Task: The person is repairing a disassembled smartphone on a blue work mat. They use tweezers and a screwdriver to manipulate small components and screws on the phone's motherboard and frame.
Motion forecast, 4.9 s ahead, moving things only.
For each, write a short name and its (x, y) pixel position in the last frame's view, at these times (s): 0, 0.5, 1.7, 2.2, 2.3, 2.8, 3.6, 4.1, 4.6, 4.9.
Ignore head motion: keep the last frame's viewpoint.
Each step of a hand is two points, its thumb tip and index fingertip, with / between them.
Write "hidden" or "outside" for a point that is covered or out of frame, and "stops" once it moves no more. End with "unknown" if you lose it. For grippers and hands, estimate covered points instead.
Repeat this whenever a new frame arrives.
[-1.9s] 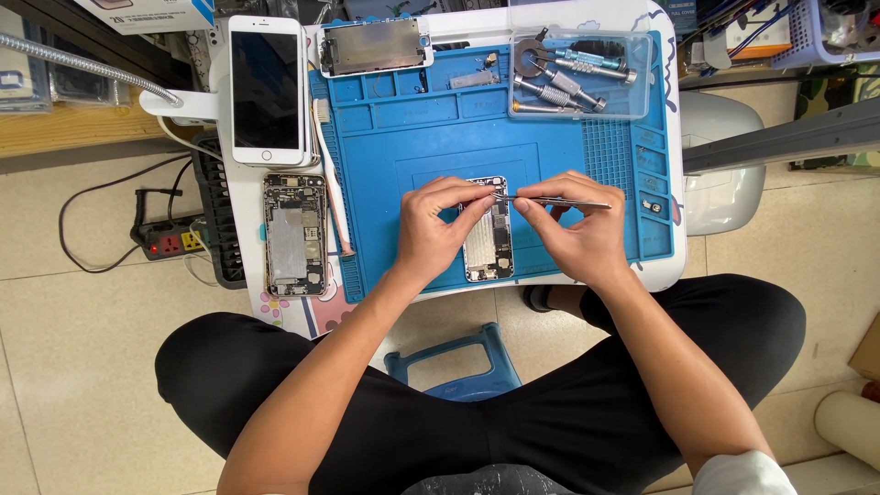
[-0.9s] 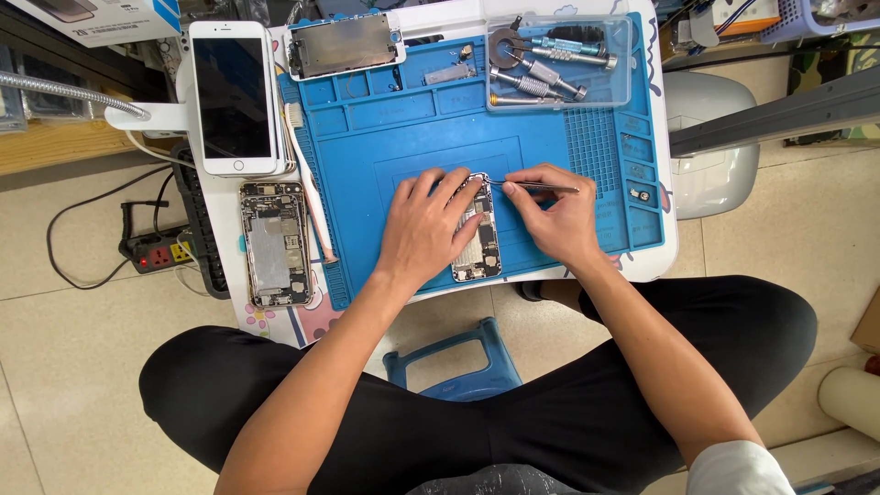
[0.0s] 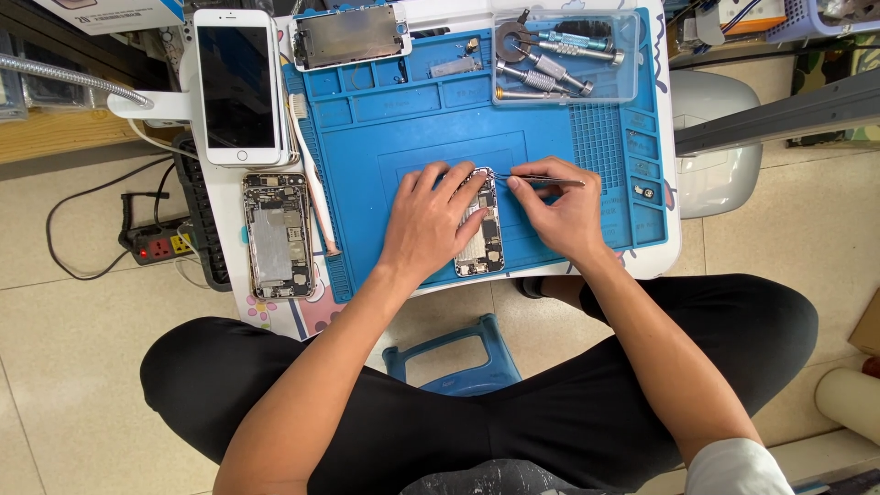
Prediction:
silver precision screwdriver: (554, 70) (554, 70) (554, 70) (554, 70) (554, 70) (586, 59) (548, 158) (525, 156) (519, 159) (505, 156)
right hand: (512, 177)/(510, 173) (511, 177)/(509, 172) (551, 167)/(536, 166) (572, 102)/(572, 99) (583, 73)/(574, 71) (580, 72)/(594, 55) (528, 161)/(531, 156) (507, 163)/(512, 155) (502, 166)/(508, 158) (490, 163)/(491, 144)

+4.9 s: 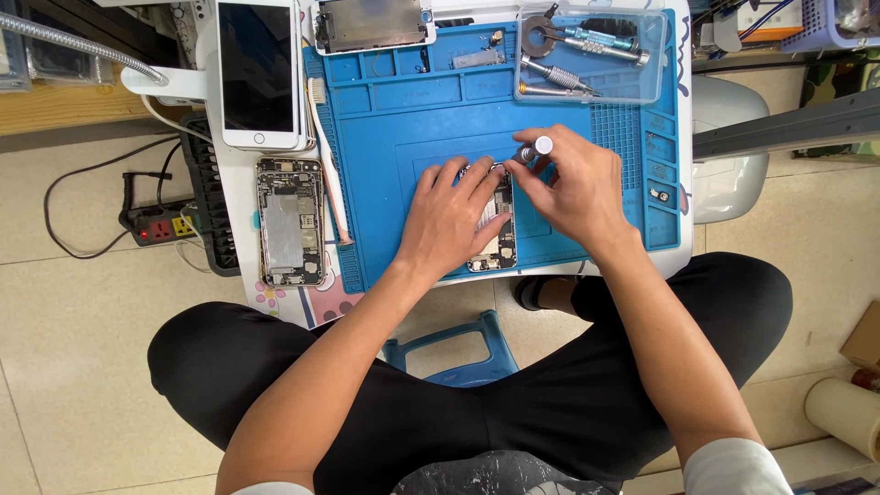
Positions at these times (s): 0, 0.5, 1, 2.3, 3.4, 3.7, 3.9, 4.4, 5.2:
opened white smartphone chassis: (491, 217) (491, 217) (491, 217) (491, 217) (492, 218) (491, 217) (491, 218) (488, 220) (489, 261)
curved metal tweezers: (560, 177) (560, 177) (560, 177) (560, 177) (560, 177) (560, 177) (560, 177) (556, 175) (617, 117)
silver precision screwdriver: (528, 153) (517, 162) (514, 160) (517, 160) (603, 54) (588, 66) (579, 65) (586, 70) (586, 70)
left hand: (505, 215)/(497, 176) (506, 216)/(498, 174) (505, 215)/(499, 173) (506, 215)/(495, 176) (512, 213)/(496, 171) (510, 212)/(496, 170) (510, 214)/(495, 171) (501, 216)/(493, 164) (469, 296)/(503, 228)
right hand: (511, 159)/(515, 140) (522, 147)/(512, 150) (510, 142)/(507, 136) (521, 160)/(516, 148) (599, 57)/(603, 45) (588, 72)/(590, 59) (595, 71)/(590, 67) (554, 176)/(549, 173) (605, 108)/(602, 103)

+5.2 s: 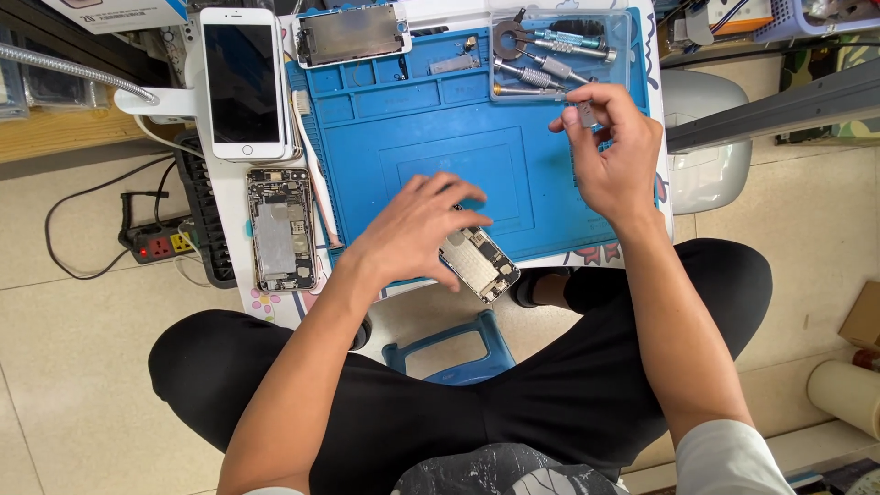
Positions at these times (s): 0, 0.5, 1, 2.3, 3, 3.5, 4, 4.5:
opened white smartphone chassis: (476, 258) (483, 207) (478, 188) (488, 189) stops
curved metal tweezers: (586, 114) (599, 103) (547, 118) (545, 117) (543, 151) (550, 207) (542, 210) (542, 207)
left hand: (459, 294)/(488, 226) (475, 232)/(465, 181) (457, 231)/(449, 160) (460, 224)/(458, 159) (464, 175)/(468, 178) (470, 186)/(469, 183) stops
right hand: (572, 106)/(570, 102) (584, 99)/(574, 96) (521, 115)/(517, 126) (524, 110)/(517, 122) (524, 149)/(511, 162) (509, 197)/(511, 197) (505, 199)/(501, 201) (501, 197)/(504, 198)

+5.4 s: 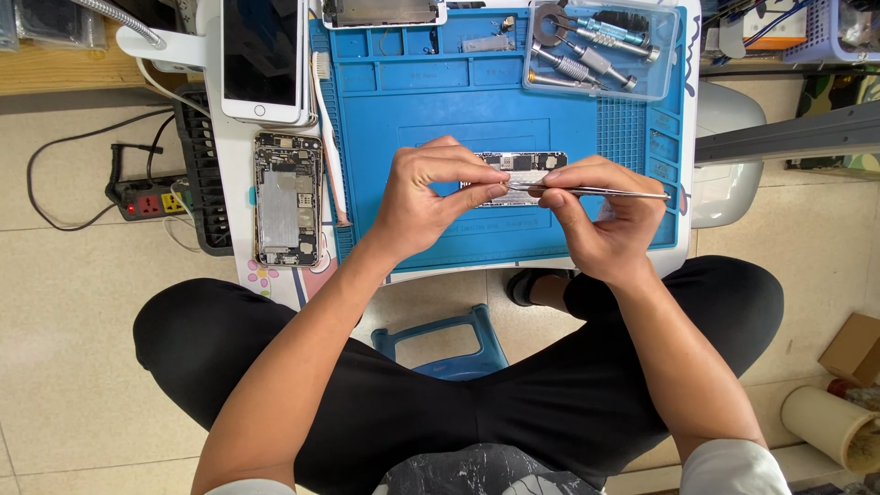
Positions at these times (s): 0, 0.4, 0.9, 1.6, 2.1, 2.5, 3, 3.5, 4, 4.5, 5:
curved metal tweezers: (588, 191) (588, 195) (560, 218) (549, 191) (538, 178) (519, 178) (510, 180) stops
left hand: (506, 186)/(509, 181) (509, 186)/(512, 178) (500, 173)/(510, 173) (493, 164)/(503, 161) (449, 147)/(461, 130) (457, 159)/(465, 134) stops
right hand: (543, 186)/(548, 187) (541, 187)/(544, 190) (529, 192)/(522, 199) (520, 174)/(513, 181) (513, 172)/(507, 172) (494, 171)/(485, 172) stops

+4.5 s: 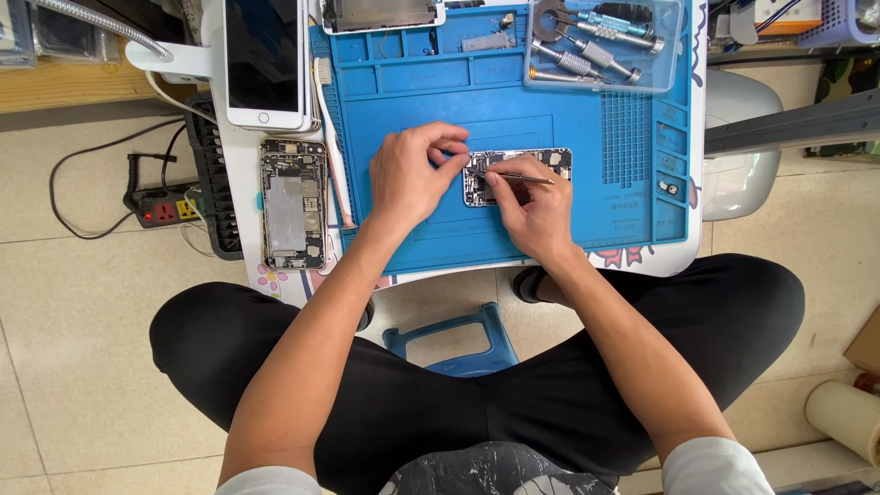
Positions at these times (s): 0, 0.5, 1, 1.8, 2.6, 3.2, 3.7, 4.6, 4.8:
curved metal tweezers: (514, 177) (513, 178) (509, 179) (511, 182) (512, 178) (515, 177) (516, 179) (508, 191) (508, 195)

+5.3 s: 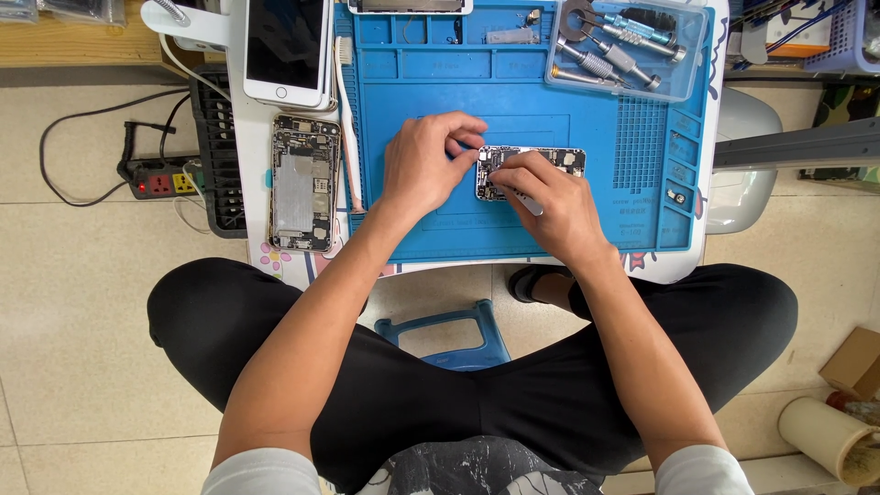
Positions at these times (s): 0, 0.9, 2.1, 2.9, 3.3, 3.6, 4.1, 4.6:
curved metal tweezers: (520, 197) (535, 169) (537, 168) (533, 168) (531, 173) (562, 163) (532, 169) (515, 189)
right hand: (505, 182)/(493, 182) (510, 164)/(503, 162) (513, 162)/(506, 162) (510, 163)/(504, 161) (509, 168)/(507, 164) (537, 160)/(531, 154) (528, 167)/(540, 137) (510, 174)/(502, 172)

